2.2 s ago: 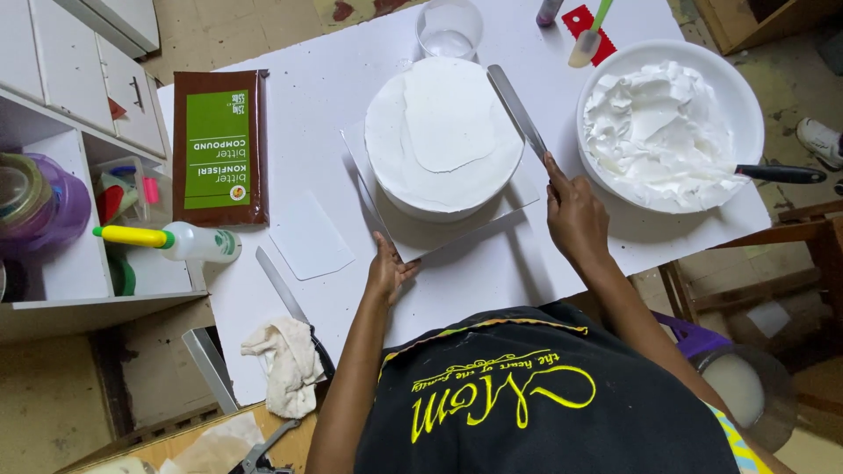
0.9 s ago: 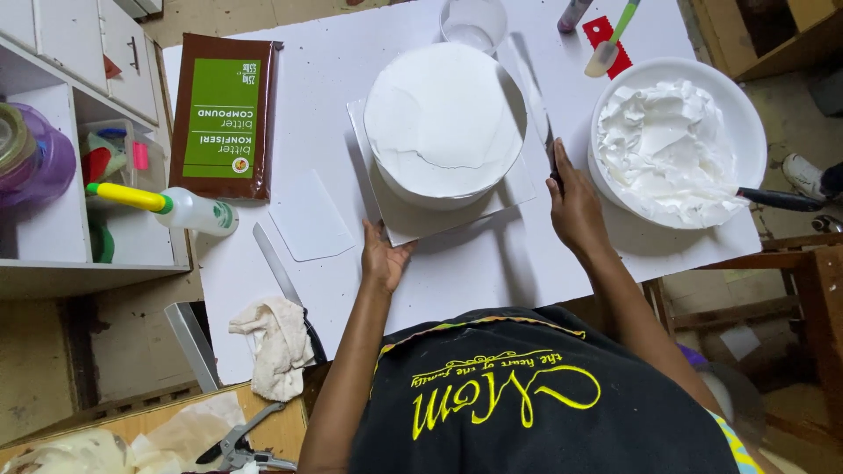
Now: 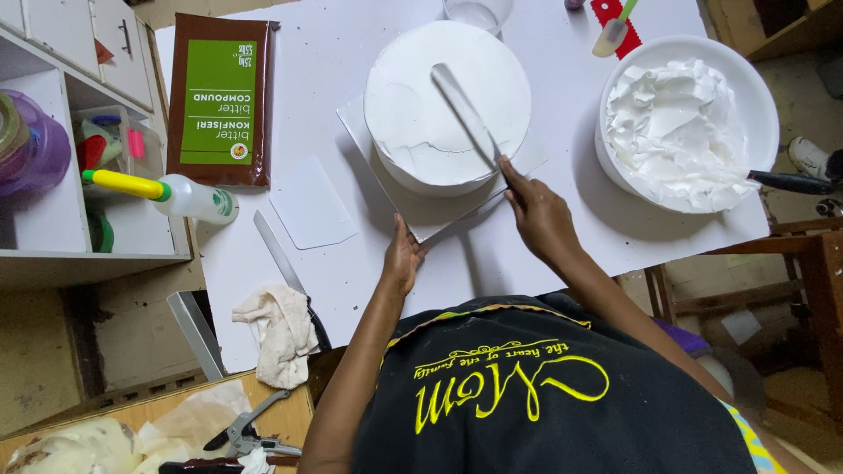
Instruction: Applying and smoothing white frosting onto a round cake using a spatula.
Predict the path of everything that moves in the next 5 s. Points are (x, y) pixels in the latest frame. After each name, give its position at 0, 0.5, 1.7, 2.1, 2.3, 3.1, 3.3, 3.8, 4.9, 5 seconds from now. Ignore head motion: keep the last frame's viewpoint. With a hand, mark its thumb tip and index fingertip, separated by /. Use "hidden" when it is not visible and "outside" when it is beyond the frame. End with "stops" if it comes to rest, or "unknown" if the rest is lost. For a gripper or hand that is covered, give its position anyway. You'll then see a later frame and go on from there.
white frosted round cake on square board: (445, 113) (441, 119) (454, 130) (458, 130) (461, 131) (467, 121) (465, 119) (466, 118) (435, 113) (435, 114)
metal icing spatula: (474, 129) (534, 99) (527, 115) (539, 109) (503, 128) (561, 96) (550, 96) (484, 138) (624, 249) (621, 257)
left hand: (396, 221)/(411, 221) (347, 208)/(365, 206) (361, 207)/(378, 209) (374, 218)/(394, 214) (390, 227)/(408, 228) (359, 196)/(374, 204) (361, 200)/(368, 199) (384, 215)/(387, 213) (376, 229)/(392, 220) (376, 231)/(395, 223)
right hand: (509, 192)/(504, 162) (554, 176)/(552, 139) (554, 196)/(548, 160) (566, 178)/(561, 146) (539, 194)/(530, 161) (582, 164)/(579, 130) (576, 162)/(570, 129) (527, 204)/(514, 174) (615, 304)/(626, 276) (616, 309)/(628, 283)

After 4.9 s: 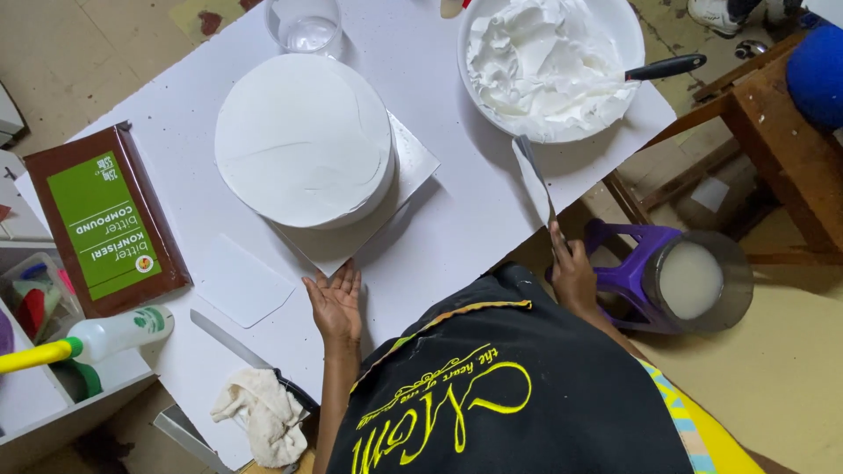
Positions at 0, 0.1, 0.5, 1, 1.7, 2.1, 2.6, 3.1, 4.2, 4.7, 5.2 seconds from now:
white frosted round cake on square board: (308, 147) (309, 148) (306, 150) (311, 144) (311, 149) (309, 154) (313, 156) (319, 158) (335, 155) (340, 153) (333, 145)
metal icing spatula: (541, 198) (541, 207) (510, 102) (513, 204) (392, 116) (368, 123) (315, 230) (388, 121) (399, 122) (380, 131) (312, 231)
left hand: (300, 283)/(319, 264) (302, 285)/(322, 265) (311, 280)/(332, 265) (321, 282)/(341, 270) (272, 256)/(305, 246) (232, 272)/(255, 256) (283, 287)/(306, 272) (307, 284)/(335, 269) (292, 282)/(326, 266) (317, 272)/(342, 259) (336, 262)/(364, 253)
right hand: (555, 252)/(552, 223) (557, 257)/(556, 229) (530, 157)/(515, 173) (542, 243)/(538, 249) (440, 167)/(427, 140) (425, 168)/(410, 146) (392, 246)/(374, 231) (439, 166)/(426, 145) (450, 178)/(437, 152) (437, 181)/(424, 158) (395, 251)/(374, 233)

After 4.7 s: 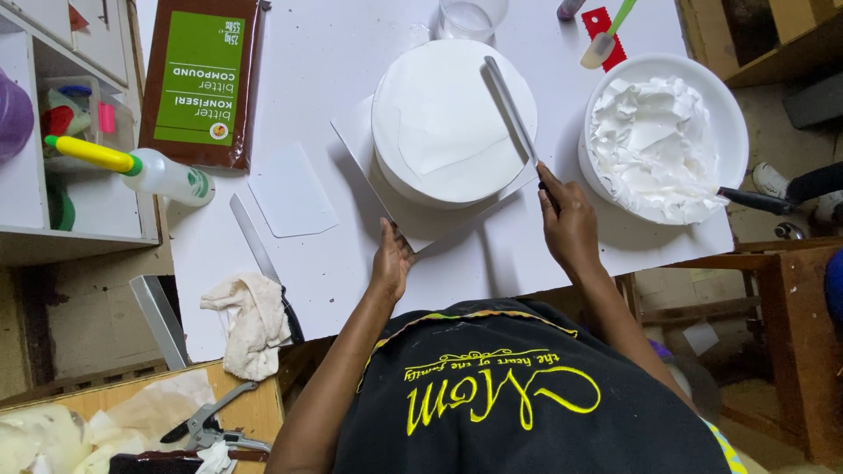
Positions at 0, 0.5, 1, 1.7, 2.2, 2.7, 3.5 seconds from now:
white frosted round cake on square board: (452, 129) (453, 119) (454, 112) (453, 113) (443, 110) (435, 110) (432, 114)
metal icing spatula: (518, 125) (420, 178) (552, 102) (514, 119) (422, 162) (522, 110) (392, 189)
left hand: (379, 220)/(396, 222) (404, 219)/(421, 227) (383, 211)/(397, 211) (397, 218)/(404, 217) (402, 217)/(407, 220) (361, 211)/(380, 207) (407, 228)/(418, 232)
right hand: (544, 192)/(541, 167) (483, 232)/(473, 207) (560, 183)/(569, 146) (534, 191)/(535, 157) (476, 222)/(465, 192) (537, 175)/(535, 141) (461, 233)/(443, 204)

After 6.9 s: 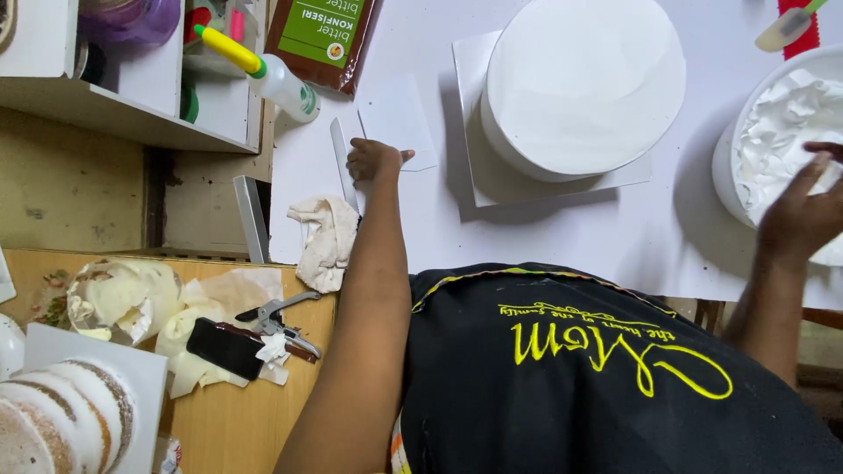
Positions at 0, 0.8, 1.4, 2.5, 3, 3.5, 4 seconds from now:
white frosted round cake on square board: (580, 90) (580, 90) (580, 90) (580, 90) (580, 90) (599, 87) (552, 91)
white plastic cake scraper: (396, 124) (410, 192) (366, 188) (841, 41) outside outside outside
stained white cloth: (324, 241) (303, 265) (247, 271) (365, 217) (407, 229) stops
left hand: (412, 154)/(360, 150) (314, 196)/(307, 195) (256, 253)/(235, 250) (357, 200)/(348, 204) (434, 116)/(430, 115) (507, 34)/(506, 24) (461, 61)/(463, 50)
right hand: (830, 156)/(809, 150) (491, 197)/(487, 187) (457, 185)/(464, 145) outside outside (678, 168)/(681, 153) (669, 178)/(689, 141)

